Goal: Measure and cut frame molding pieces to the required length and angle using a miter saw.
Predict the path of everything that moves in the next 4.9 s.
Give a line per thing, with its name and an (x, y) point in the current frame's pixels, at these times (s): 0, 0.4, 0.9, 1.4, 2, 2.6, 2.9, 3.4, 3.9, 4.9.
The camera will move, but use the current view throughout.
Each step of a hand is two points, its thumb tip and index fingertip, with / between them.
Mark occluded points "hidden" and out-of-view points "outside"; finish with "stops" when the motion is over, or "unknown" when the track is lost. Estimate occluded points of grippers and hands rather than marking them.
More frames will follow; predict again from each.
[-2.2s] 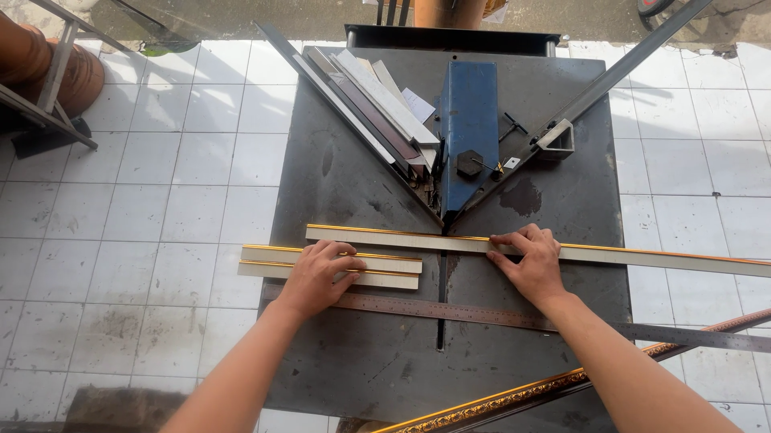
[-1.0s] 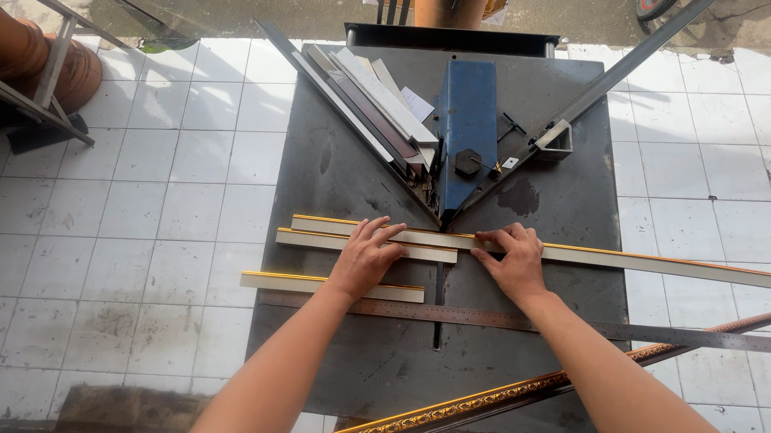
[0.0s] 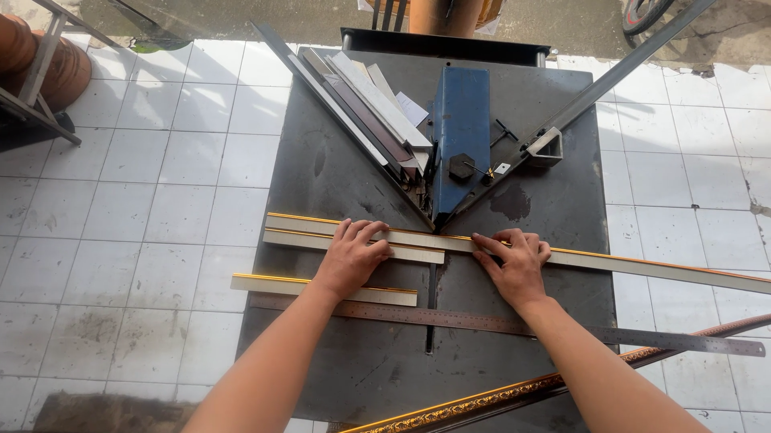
long white molding strip with gold edge: (519, 251) (515, 247) (512, 250) (513, 249) (509, 250) (511, 252) (511, 253) (513, 252) (513, 256) (601, 261)
left hand: (386, 255)/(389, 252) (372, 256)/(373, 254) (373, 256)/(377, 254) (374, 255)/(378, 253) (376, 255)/(378, 254) (376, 258)/(379, 256) (377, 260)/(377, 258) (376, 260)/(378, 258) (378, 264)/(378, 262) (380, 254)/(380, 253)

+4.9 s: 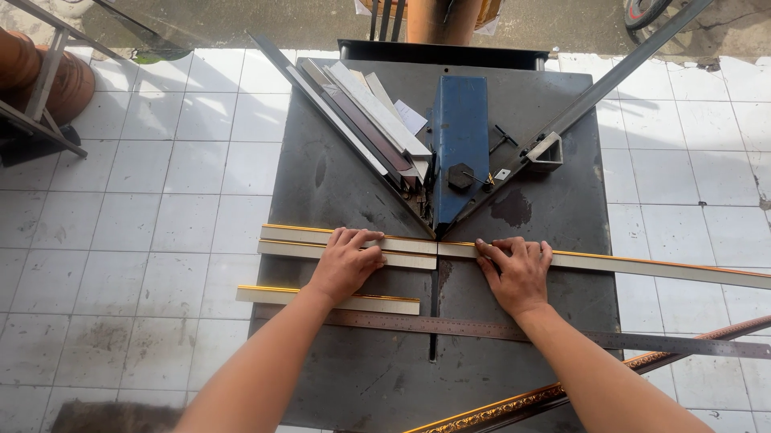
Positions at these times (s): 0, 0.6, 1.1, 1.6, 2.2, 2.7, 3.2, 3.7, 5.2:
long white molding strip with gold edge: (602, 265) (596, 265) (592, 265) (596, 266) (579, 263) (540, 257) (511, 257) (518, 257) (516, 249)
short white molding piece with gold edge: (347, 255) (332, 287) (329, 294) stops
short white molding piece with gold edge: (348, 239) (332, 269) (327, 273) (361, 262) (343, 255) stops
left hand: (381, 261)/(381, 260) (370, 282)/(364, 278) (366, 280)/(374, 264) (403, 269)/(412, 257) (386, 263)/(399, 254) stops
right hand: (481, 258)/(482, 250) (468, 260)/(471, 246) (467, 258)/(469, 247) (480, 253)/(478, 245) (504, 251)/(506, 247) (515, 258)/(517, 243) (466, 256)/(466, 243) (485, 256)/(483, 243) (484, 252)/(482, 236)

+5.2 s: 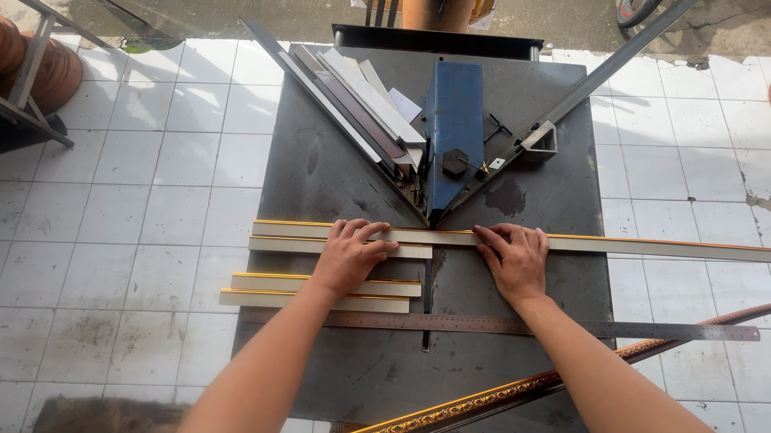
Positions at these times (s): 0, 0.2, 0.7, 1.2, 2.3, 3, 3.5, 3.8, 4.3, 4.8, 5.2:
long white molding strip with gold edge: (512, 241) (512, 245) (511, 247) (508, 245) (506, 246) (508, 245) (507, 246) (505, 247) (506, 246) (592, 228) (591, 242)
short white molding piece with gold edge: (341, 247) (338, 243) (337, 243) (337, 245) (337, 247) (337, 246) (337, 246) (338, 246) (337, 245) (342, 218) (340, 223)
left hand: (384, 253)/(393, 248) (379, 250)/(390, 246) (381, 252)/(390, 247) (382, 252)/(390, 247) (381, 255)/(391, 249) (381, 254)/(391, 248) (382, 255)/(390, 248) (380, 254)/(389, 248) (382, 253)/(390, 247) (385, 226)/(392, 221) (382, 234)/(389, 228)
right hand: (480, 244)/(478, 228) (477, 247)/(475, 231) (479, 248)/(475, 234) (479, 247)/(474, 233) (478, 248)/(474, 235) (476, 248)/(472, 235) (477, 249)/(474, 236) (476, 250)/(474, 238) (476, 250)/(476, 240) (477, 224)/(478, 213) (475, 235)/(477, 224)

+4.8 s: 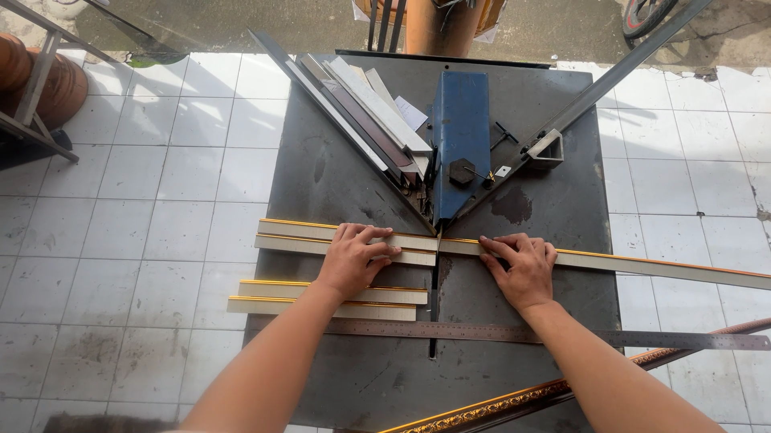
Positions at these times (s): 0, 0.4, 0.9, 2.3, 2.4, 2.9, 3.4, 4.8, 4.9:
long white molding strip with gold edge: (605, 263) (604, 279) (588, 281) (611, 279) (611, 280) (615, 281) (592, 282) (533, 268) (532, 268)
short white molding piece with gold edge: (345, 250) (343, 256) (334, 268) (324, 289) (323, 295) stops
short white molding piece with gold edge: (347, 235) (346, 241) (338, 252) (326, 272) (324, 279) (345, 275) (344, 275) (347, 265) (351, 265)
left hand: (389, 258)/(397, 253) (386, 267)/(394, 261) (379, 278)/(386, 274) (369, 296)/(377, 290) (361, 297)/(376, 292) (374, 277)/(385, 270) (388, 280)/(403, 270) (392, 275)/(406, 263) (396, 275)/(410, 263)
right hand: (484, 254)/(485, 243) (482, 266)/(484, 255) (475, 271)/(480, 262) (483, 269)/(486, 258) (484, 269)/(486, 257) (482, 267)/(487, 254) (483, 260)/(481, 251) (510, 270)/(511, 254) (507, 270)/(509, 255)

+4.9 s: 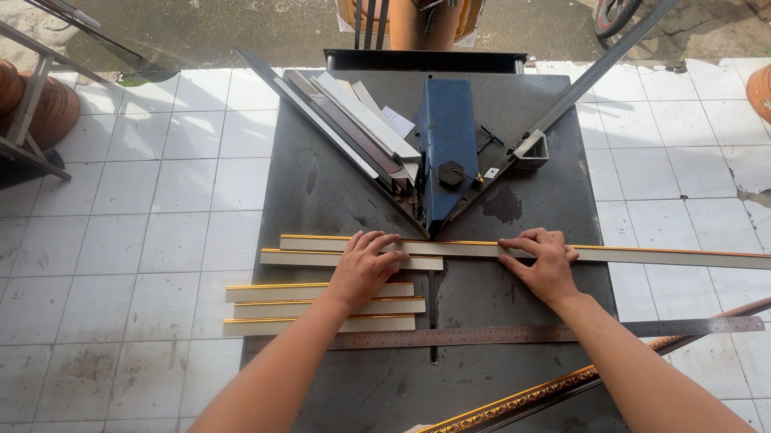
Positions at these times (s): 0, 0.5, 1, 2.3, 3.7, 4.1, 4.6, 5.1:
long white molding strip with gold edge: (525, 251) (514, 251) (512, 249) (502, 248) (500, 249) (501, 250) (498, 249) (493, 246)
left hand: (396, 267)/(408, 255) (397, 267)/(409, 256) (390, 266)/(401, 257) (383, 265)/(394, 257) stops
right hand: (502, 256)/(503, 242) (485, 254)/(485, 241) (478, 253)/(479, 241) stops

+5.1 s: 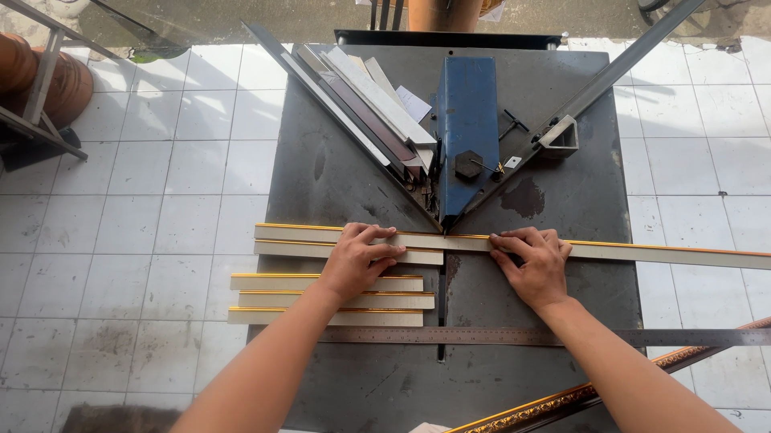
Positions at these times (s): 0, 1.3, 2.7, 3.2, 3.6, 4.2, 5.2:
long white molding strip with gold edge: (513, 245) (626, 255) (580, 271) (570, 285) (562, 278) (551, 284) (548, 283)
short white molding piece with gold edge: (348, 253) (321, 281) (270, 382) stops
short white molding piece with gold edge: hidden (324, 261) (316, 284) (305, 311) stops
long steel ruler: (511, 336) (511, 336) (511, 336) (511, 336) (518, 347) (505, 320) (553, 273)
left hand: (394, 259)/(403, 250) (362, 282)/(376, 263) (365, 321)/(344, 267) (381, 300)/(379, 284) (361, 279)/(359, 273) (326, 283)/(326, 270) (317, 279)/(309, 265)
right hand: (495, 251)/(496, 242) (519, 258)/(520, 233) (485, 284)/(473, 264) (463, 299)/(455, 277) (452, 372)/(437, 346) (497, 330)/(487, 326) (500, 279)/(497, 263)

